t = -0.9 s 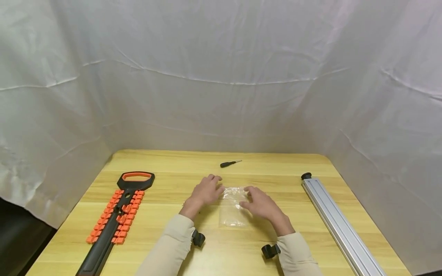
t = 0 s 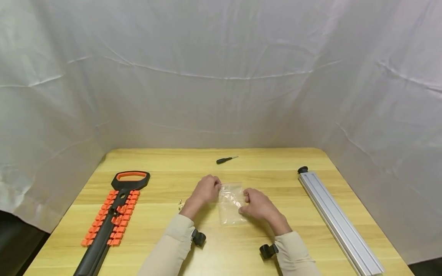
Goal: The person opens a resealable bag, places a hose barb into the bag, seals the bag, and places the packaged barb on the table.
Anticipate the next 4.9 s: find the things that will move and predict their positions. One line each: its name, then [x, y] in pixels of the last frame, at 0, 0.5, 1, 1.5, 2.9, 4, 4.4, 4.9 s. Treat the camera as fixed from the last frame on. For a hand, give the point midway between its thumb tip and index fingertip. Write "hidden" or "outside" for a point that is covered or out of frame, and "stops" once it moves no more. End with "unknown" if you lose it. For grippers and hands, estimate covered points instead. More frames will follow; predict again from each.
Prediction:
left hand: [222, 185] [217, 184] [214, 198] [214, 209] [223, 192] [230, 196] [229, 197] [219, 192]
right hand: [242, 204] [247, 202] [252, 190] [249, 187] [229, 194] [231, 196] [232, 195] [237, 195]

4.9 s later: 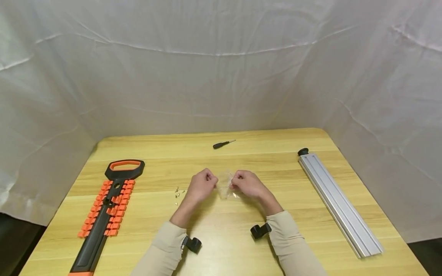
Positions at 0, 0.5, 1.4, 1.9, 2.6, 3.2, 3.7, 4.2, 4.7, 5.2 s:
small metal hose barb: [178, 188] [178, 188] [178, 188] [178, 188] [178, 188] hidden hidden hidden [178, 189] [188, 181]
left hand: [217, 181] [219, 181] [217, 182] [216, 180] [215, 179] [194, 177] [180, 181] [179, 188] [181, 187] [190, 179]
right hand: [235, 183] [232, 182] [232, 183] [229, 183] [222, 182] [224, 181] stops

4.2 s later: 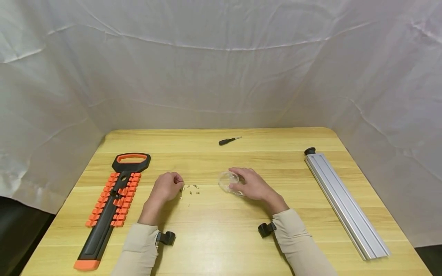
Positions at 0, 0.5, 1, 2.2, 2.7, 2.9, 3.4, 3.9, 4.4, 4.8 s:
small metal hose barb: hidden [183, 184] [193, 176] [227, 177] hidden hidden hidden hidden hidden hidden
left hand: [184, 183] [186, 182] [195, 175] [228, 178] [218, 176] [211, 176] [196, 179] [197, 185] stops

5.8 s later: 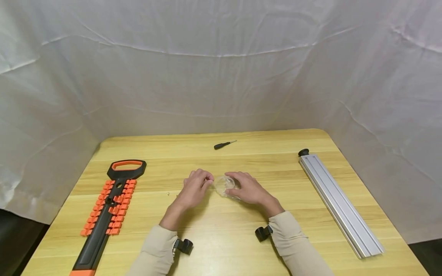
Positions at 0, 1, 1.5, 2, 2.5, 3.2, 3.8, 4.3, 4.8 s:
small metal hose barb: hidden hidden hidden hidden [184, 191] [185, 190] [204, 182] [221, 180] [225, 181]
left hand: [215, 181] [212, 183] [197, 182] [187, 186] [187, 191] [188, 191] [206, 182] [222, 181] [225, 182]

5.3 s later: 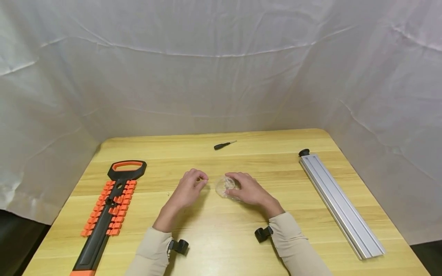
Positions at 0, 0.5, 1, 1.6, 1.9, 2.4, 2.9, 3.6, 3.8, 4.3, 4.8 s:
small metal hose barb: [193, 193] [193, 193] [193, 193] [193, 191] [199, 187] [212, 183] [221, 182] hidden hidden hidden hidden
left hand: [209, 180] [198, 185] [195, 192] [195, 191] [200, 187] [213, 183] [222, 184] [205, 184] [198, 187] [187, 189] [174, 189]

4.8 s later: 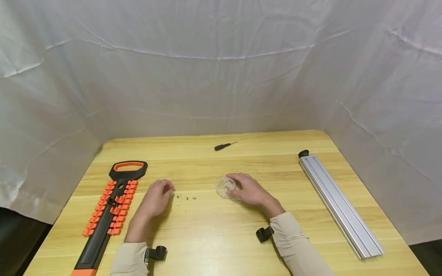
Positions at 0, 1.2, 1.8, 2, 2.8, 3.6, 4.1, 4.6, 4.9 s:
small metal hose barb: hidden [176, 191] [194, 185] [201, 185] [220, 184] hidden hidden hidden hidden
left hand: [175, 189] [180, 189] [197, 183] [203, 183] [223, 184] [214, 181] [197, 180] [187, 184] [183, 190]

